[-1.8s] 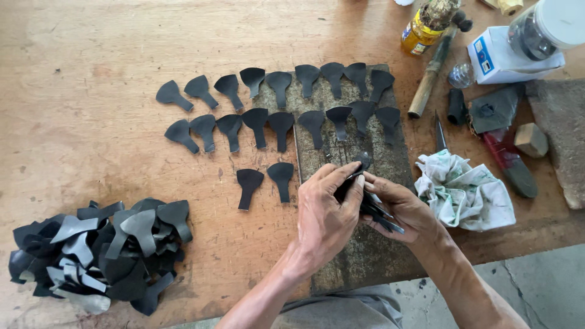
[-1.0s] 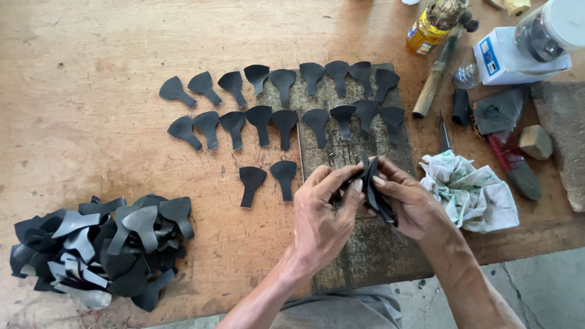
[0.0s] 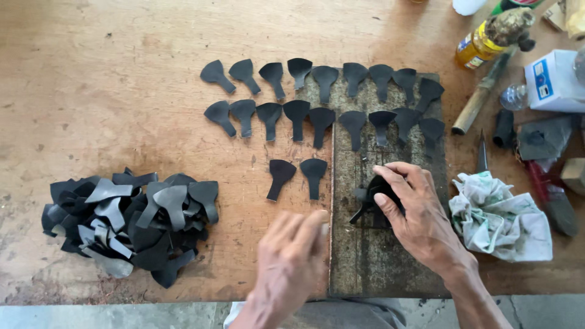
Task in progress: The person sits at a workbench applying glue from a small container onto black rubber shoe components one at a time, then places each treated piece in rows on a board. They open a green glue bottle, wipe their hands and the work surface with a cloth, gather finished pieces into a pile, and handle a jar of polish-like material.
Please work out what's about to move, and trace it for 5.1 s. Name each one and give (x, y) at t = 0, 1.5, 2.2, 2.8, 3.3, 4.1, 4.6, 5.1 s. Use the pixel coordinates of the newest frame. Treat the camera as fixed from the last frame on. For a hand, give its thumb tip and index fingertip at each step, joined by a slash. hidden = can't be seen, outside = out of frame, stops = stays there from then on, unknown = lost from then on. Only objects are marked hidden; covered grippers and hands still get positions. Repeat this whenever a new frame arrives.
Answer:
large heap of black rubber pieces: (131, 226) (79, 215) (102, 204) stops
black fan-shaped rubber piece: (243, 73) (243, 73) (243, 73) (243, 73) (243, 73) (226, 77) (217, 79) hidden
black fan-shaped rubber piece: (272, 77) (272, 77) (272, 77) (272, 77) (272, 77) (272, 77) (248, 69) hidden
black fan-shaped rubber piece: (299, 70) (299, 70) (299, 70) hidden hidden (215, 52) (204, 65) hidden
black fan-shaped rubber piece: (324, 80) (324, 80) (324, 80) (327, 80) (330, 81) (215, 52) (204, 65) hidden
black fan-shaped rubber piece: (354, 76) (354, 76) (354, 76) (344, 57) (332, 75) (218, 54) (207, 67) (348, 197)
black fan-shaped rubber piece: (380, 79) (380, 79) (380, 79) (380, 79) (387, 77) (286, 56) (251, 63) hidden
black fan-shaped rubber piece: (405, 81) (405, 81) (405, 81) (408, 73) (391, 77) (290, 55) (252, 61) hidden
black fan-shaped rubber piece: (429, 92) (429, 92) (429, 85) (416, 81) (395, 79) (293, 53) (253, 59) (394, 153)
left hand: (322, 226)/(320, 211) (159, 213)/(125, 188) (343, 105)/(353, 79) (359, 35)/(356, 31) (340, 66)/(332, 55) (230, 41)/(217, 19) (214, 43)/(199, 36) (360, 185)/(352, 176)
right hand: (375, 198)/(377, 168) (181, 220)/(147, 195) (418, 84)/(424, 52) (410, 63)/(414, 49) (378, 71)/(386, 53) (269, 42)/(271, 35) (220, 51)/(229, 39) (376, 146)/(382, 140)

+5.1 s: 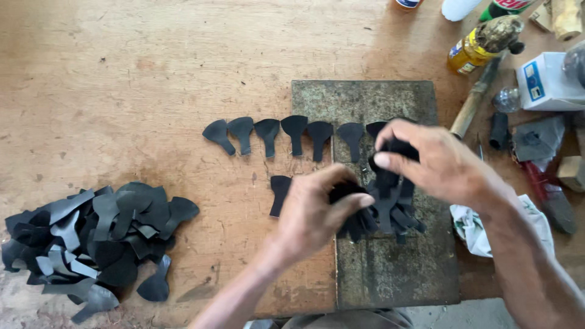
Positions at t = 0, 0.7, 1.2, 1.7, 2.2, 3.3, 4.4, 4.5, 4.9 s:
black fan-shaped rubber piece: (352, 208) (362, 216) (363, 211) (367, 214) (355, 223) (355, 223) (355, 223) (355, 223) hidden
black fan-shaped rubber piece: (395, 163) (402, 203) (402, 203) (402, 203) (402, 203) (402, 203) (402, 203) hidden hidden
black fan-shaped rubber piece: (218, 134) (218, 134) (218, 134) (218, 134) (218, 134) (242, 133) (334, 122) (355, 152) (377, 224)
black fan-shaped rubber piece: (241, 131) (241, 131) (241, 131) (241, 131) (241, 131) (246, 137) (334, 122) (355, 152) hidden
black fan-shaped rubber piece: (267, 133) (267, 133) (267, 133) (267, 133) (267, 133) (267, 133) (336, 125) (358, 156) hidden
black fan-shaped rubber piece: (294, 130) (294, 130) (294, 130) (294, 130) (294, 130) (294, 130) (401, 150) (413, 185) hidden
black fan-shaped rubber piece: (319, 136) (319, 136) (319, 136) (319, 136) (319, 136) (340, 130) (416, 147) (435, 180) hidden
black fan-shaped rubber piece: (351, 137) (351, 137) (351, 137) (351, 137) (350, 134) (348, 122) (424, 146) (443, 179) hidden
black fan-shaped rubber piece: (376, 131) (376, 131) (376, 131) (376, 131) (360, 133) (349, 122) (427, 146) (446, 179) hidden
black fan-shaped rubber piece: (402, 127) (402, 127) (402, 127) (411, 140) (368, 131) (350, 121) (430, 146) (450, 179) hidden
black fan-shaped rubber piece: (428, 136) (428, 136) (412, 141) (429, 145) (370, 134) (352, 122) (428, 147) (447, 179) (409, 203)
left hand: (365, 199)/(357, 190) (396, 209)/(370, 175) (388, 193)/(378, 172) (387, 194)/(379, 178) (327, 156)/(323, 142) (250, 125)/(237, 115) (350, 120)/(340, 107) (374, 148)/(360, 142) (403, 229)/(387, 204)
right hand: (378, 159)/(383, 152) (431, 151)/(442, 120) (426, 131)/(428, 109) (423, 133)/(421, 115) (361, 136)/(357, 114) (340, 130)/(349, 112) (413, 151)/(415, 138) (424, 187)/(423, 173) (403, 220)/(415, 183)

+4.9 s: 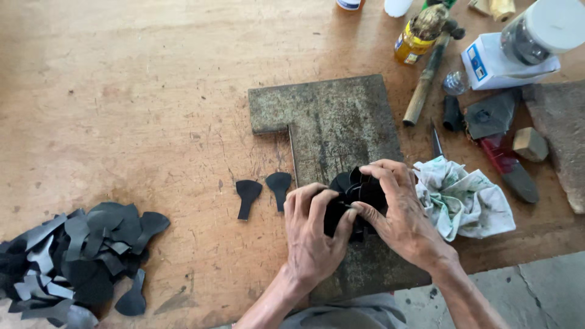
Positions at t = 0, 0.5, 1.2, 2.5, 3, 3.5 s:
yellow glue jar with crusted top: (419, 36) (419, 36) (419, 36) (253, 177) (225, 197) (272, 181)
stained white cloth: (462, 199) (462, 199) (462, 189) (437, 188) (439, 180) (442, 171)
left hand: (354, 213)/(334, 191) (361, 228)/(346, 188) (443, 53)/outside (276, 156)/(242, 132) (242, 172)/(201, 149) (267, 178)/(241, 141)
right hand: (355, 205)/(363, 168) (373, 197)/(365, 169) (423, 187)/(435, 162) (433, 193)/(435, 179) unknown

